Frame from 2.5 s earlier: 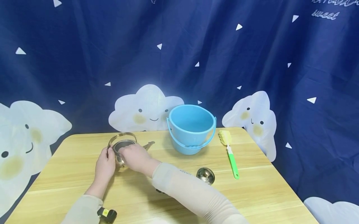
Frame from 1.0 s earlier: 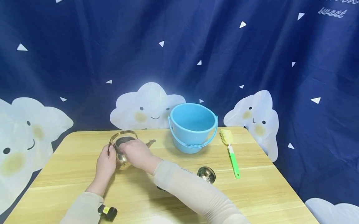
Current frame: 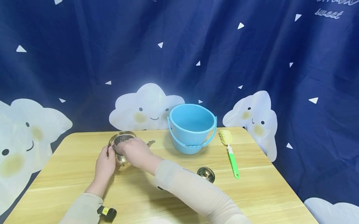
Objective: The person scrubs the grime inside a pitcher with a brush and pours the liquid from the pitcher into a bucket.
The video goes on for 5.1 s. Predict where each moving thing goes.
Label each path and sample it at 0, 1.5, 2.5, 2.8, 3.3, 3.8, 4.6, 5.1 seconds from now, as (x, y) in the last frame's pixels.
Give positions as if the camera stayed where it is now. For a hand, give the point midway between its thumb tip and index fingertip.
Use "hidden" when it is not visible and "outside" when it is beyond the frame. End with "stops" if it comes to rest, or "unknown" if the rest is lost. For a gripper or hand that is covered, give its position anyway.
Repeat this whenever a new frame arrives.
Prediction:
small metal tea strainer cup: (123, 141) (130, 146) (141, 151) (146, 152) (150, 155) (154, 159) (160, 164) (164, 168)
right hand: (119, 151) (124, 157) (137, 164) (142, 164) (147, 166) (151, 169) (157, 175) (162, 180)

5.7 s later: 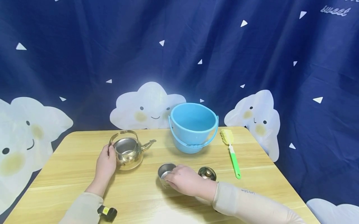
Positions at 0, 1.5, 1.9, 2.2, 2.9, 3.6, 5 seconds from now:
small metal tea strainer cup: (167, 172) (169, 175) (169, 177) (170, 177) (171, 179) stops
right hand: (164, 183) (168, 187) (168, 190) (169, 191) (171, 193) (171, 194) (175, 186)

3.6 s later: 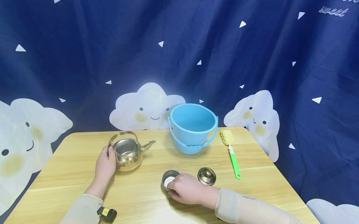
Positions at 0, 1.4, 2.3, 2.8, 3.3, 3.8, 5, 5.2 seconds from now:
right hand: (171, 194) (175, 187) (176, 182) (183, 177) (188, 173) (196, 168) (213, 157) (217, 156)

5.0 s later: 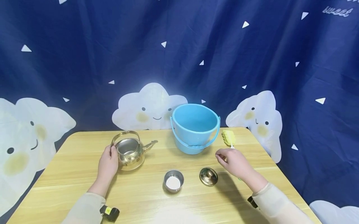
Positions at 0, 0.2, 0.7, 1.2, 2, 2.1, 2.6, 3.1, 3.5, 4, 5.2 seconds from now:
yellow sponge brush with green handle: (234, 154) (234, 154) (234, 154) (234, 154) (234, 154) (234, 154) (234, 154) (233, 154) (232, 155) (231, 155) (235, 146)
right hand: (215, 158) (219, 156) (226, 154) (230, 153) (232, 155) (233, 155) (234, 154) (233, 154) (231, 155) (229, 158) (231, 143)

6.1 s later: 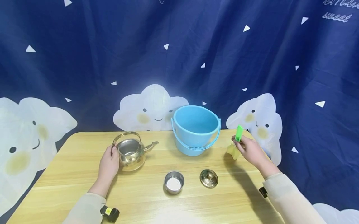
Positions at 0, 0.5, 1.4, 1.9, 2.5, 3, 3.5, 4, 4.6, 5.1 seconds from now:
yellow sponge brush with green handle: (237, 142) (239, 141) (237, 137) (233, 135) (227, 132) (217, 128) (209, 125) (198, 121) (183, 120) (172, 118)
right hand: (234, 141) (235, 140) (233, 136) (228, 133) (221, 131) (211, 128) (204, 125) (192, 120) (176, 118) (165, 117)

